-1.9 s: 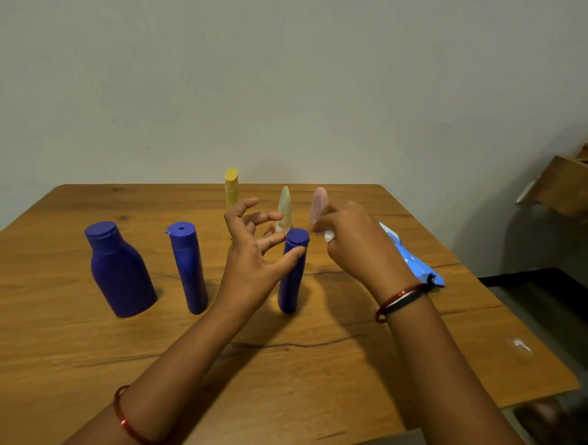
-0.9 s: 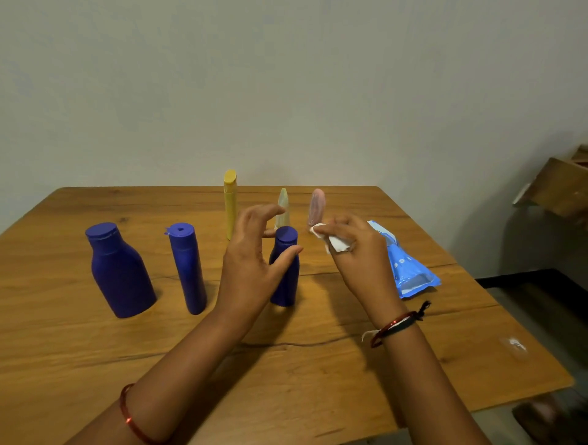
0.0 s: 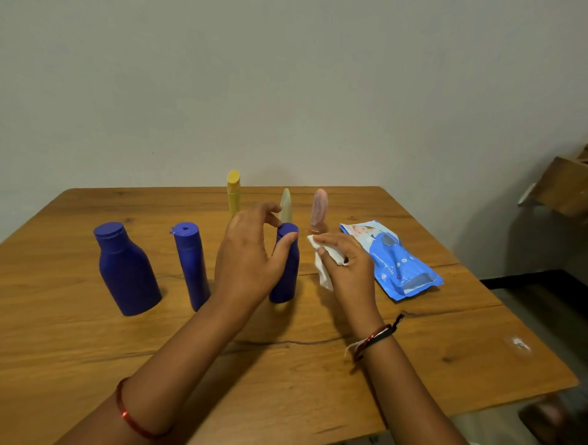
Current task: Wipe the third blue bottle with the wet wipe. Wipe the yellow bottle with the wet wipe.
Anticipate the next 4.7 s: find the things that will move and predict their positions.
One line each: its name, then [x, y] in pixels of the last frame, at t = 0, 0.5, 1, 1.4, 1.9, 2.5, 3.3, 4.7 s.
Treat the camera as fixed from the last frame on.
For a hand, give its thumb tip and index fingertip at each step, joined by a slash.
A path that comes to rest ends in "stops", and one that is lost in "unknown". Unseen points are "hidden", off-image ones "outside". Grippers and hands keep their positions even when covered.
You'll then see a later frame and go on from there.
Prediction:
slim blue bottle with closed cap: [287, 263] [288, 263] [278, 266] [257, 278] [251, 283] [248, 264] stops
white wet wipe: [324, 261] [315, 236] [325, 237] [309, 259] [309, 261] [308, 251] [309, 245] [383, 222]
yellow bottle: [233, 198] [233, 198] [233, 198] [233, 198] [233, 198] [233, 198] [233, 198] [319, 174]
left hand: [293, 231]/[280, 207] [295, 235]/[271, 184] [294, 232]/[279, 175] [271, 225]/[254, 170] [265, 224]/[260, 200] [242, 160]/[226, 155] [246, 174]/[224, 175] [281, 177]/[275, 173]
right hand: [319, 248]/[313, 237] [302, 229]/[293, 218] [311, 233]/[306, 224] [298, 257]/[291, 249] [300, 261]/[292, 249] [298, 248]/[290, 240] [299, 245]/[293, 232] [383, 215]/[386, 202]

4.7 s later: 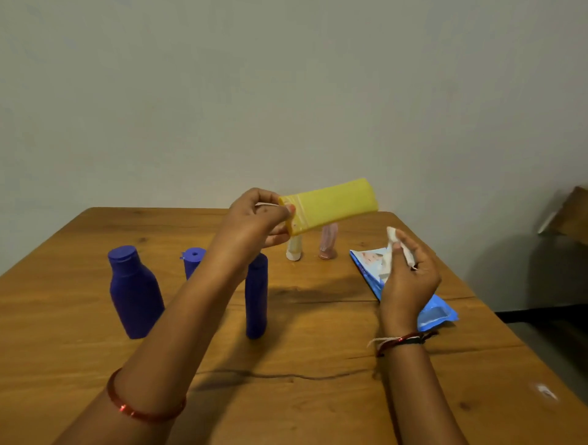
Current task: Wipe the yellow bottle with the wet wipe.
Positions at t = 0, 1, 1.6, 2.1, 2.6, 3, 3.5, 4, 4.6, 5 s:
white wet wipe: [393, 252] [353, 251] [370, 290] [334, 313] [322, 325] [320, 342] [337, 352] [335, 365] [343, 346] [367, 318]
yellow bottle: [328, 206] [313, 231] [337, 302] [325, 325] [332, 327] [331, 326] [332, 327] [328, 326] [321, 323] [324, 327]
left hand: [291, 206]/[285, 202] [278, 235]/[282, 223] [308, 295]/[310, 277] [305, 320]/[309, 303] [302, 323]/[307, 308] [291, 316]/[301, 313] [299, 319]/[301, 304] [298, 319]/[298, 310] [306, 324]/[303, 320] [303, 325]/[305, 321]
right hand: [394, 245]/[397, 232] [350, 244]/[346, 223] [365, 288]/[356, 266] [332, 319]/[317, 297] [322, 325]/[303, 303] [318, 344]/[298, 320] [325, 348]/[310, 335] [326, 366]/[312, 354] [336, 346]/[322, 332] [368, 310]/[353, 300]

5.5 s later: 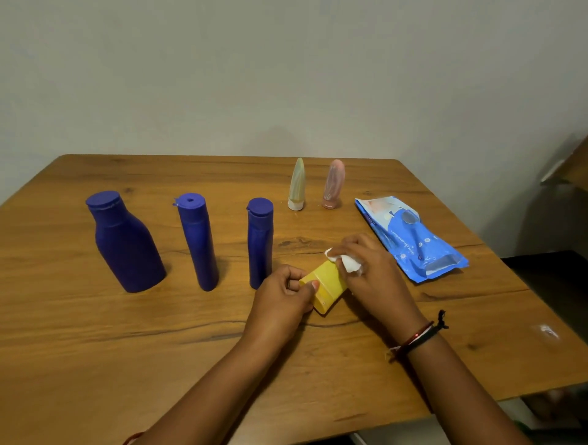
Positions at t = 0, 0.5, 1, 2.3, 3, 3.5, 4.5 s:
white wet wipe: [346, 261] [379, 250] [362, 255] [349, 255] [342, 274] [396, 253] [369, 275]
yellow bottle: [329, 280] [345, 272] [334, 262] [331, 262] [353, 264] [349, 262] [342, 266]
left hand: [316, 278]/[314, 274] [326, 273]/[324, 265] [316, 261]/[316, 255] [327, 271]/[317, 250] [329, 280]/[323, 256] [328, 279]/[322, 260] [324, 278]/[325, 260]
right hand: [340, 263]/[328, 253] [374, 248]/[364, 235] [360, 260]/[348, 239] [343, 257]/[331, 238] [337, 277]/[324, 254] [395, 257]/[381, 235] [353, 276]/[350, 249]

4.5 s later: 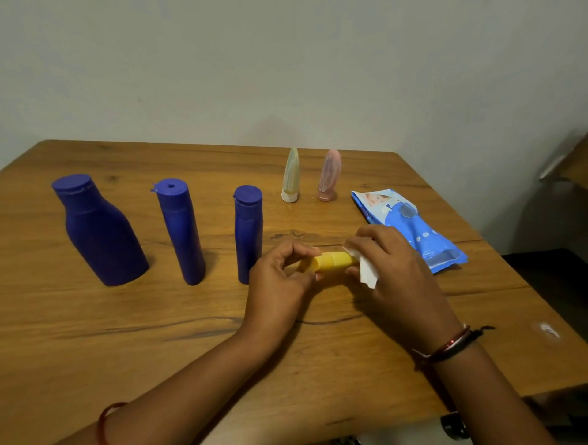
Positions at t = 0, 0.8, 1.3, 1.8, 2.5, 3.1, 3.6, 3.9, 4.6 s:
white wet wipe: [366, 269] [361, 250] [336, 235] [371, 251] [382, 243] [370, 246] [319, 264] [363, 240] [389, 225]
yellow bottle: [338, 260] [327, 239] [320, 241] [331, 228] [336, 234] [337, 237] [349, 229] [332, 240] [339, 239]
left hand: [318, 272]/[320, 253] [330, 267]/[313, 222] [327, 270]/[312, 223] [323, 262]/[299, 219] [321, 258]/[308, 227] [321, 261]/[311, 229] [321, 266]/[316, 237] [321, 262]/[318, 237] [321, 260]/[313, 236]
right hand: [349, 271]/[346, 242] [335, 250]/[322, 240] [327, 248]/[307, 217] [356, 254]/[342, 238] [370, 243]/[360, 217] [361, 246]/[349, 217] [319, 276]/[294, 236] [352, 238]/[336, 215] [387, 231]/[377, 204]

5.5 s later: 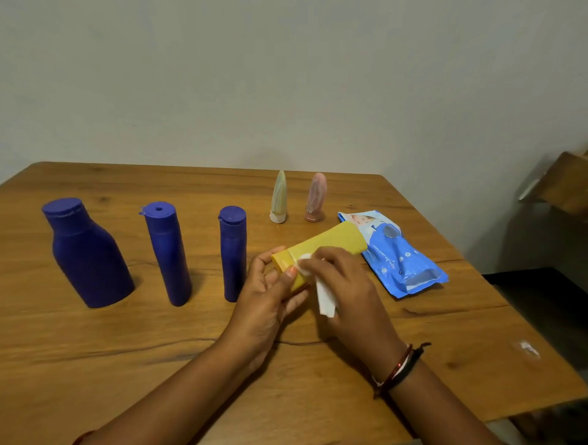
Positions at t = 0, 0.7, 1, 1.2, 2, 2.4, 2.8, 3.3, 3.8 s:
white wet wipe: [322, 291] [325, 282] [375, 244] [353, 254] [385, 235] [386, 245] [386, 263] [357, 276] [358, 215]
yellow bottle: [321, 250] [327, 249] [321, 254] [319, 256] [323, 252] [324, 250] [324, 251] [318, 234] [312, 235]
left hand: [296, 268]/[288, 243] [304, 276]/[303, 250] [300, 274]/[301, 247] [301, 275]/[301, 249] [288, 264]/[288, 247] [292, 267]/[292, 248] [300, 261]/[292, 235] [320, 234]/[319, 204] [330, 238]/[335, 227]
right hand: [317, 292]/[303, 259] [316, 278]/[303, 247] [370, 239]/[361, 220] [349, 254]/[337, 227] [367, 230]/[366, 208] [364, 251]/[367, 217] [360, 252]/[370, 254] [334, 255]/[338, 261] [343, 212]/[334, 194]

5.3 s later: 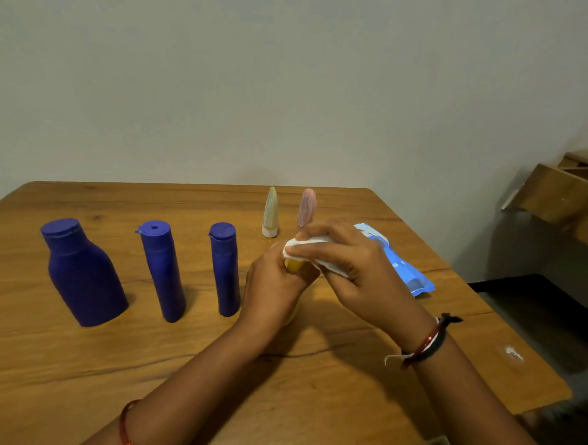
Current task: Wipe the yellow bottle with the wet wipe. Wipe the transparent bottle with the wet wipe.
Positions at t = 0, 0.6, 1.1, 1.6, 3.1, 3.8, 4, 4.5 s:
white wet wipe: [315, 252] [328, 259] [303, 245] [293, 241] [322, 250] [334, 263] [336, 261] [334, 258]
yellow bottle: [295, 268] [304, 254] [275, 258] [264, 258] [324, 314] [338, 332] [333, 320] [292, 256]
left hand: [321, 258]/[317, 241] [319, 276]/[313, 226] [279, 273]/[262, 215] [240, 217]/[226, 169] [271, 205]/[262, 180] [327, 334]/[346, 296] [323, 331]/[329, 285] [306, 276]/[289, 242]
right hand: [318, 255]/[292, 246] [288, 262]/[295, 224] [274, 243]/[282, 219] [261, 248]/[265, 215] [285, 244]/[284, 235] [302, 248]/[303, 241] [307, 242]/[306, 237] [309, 234]/[306, 233]

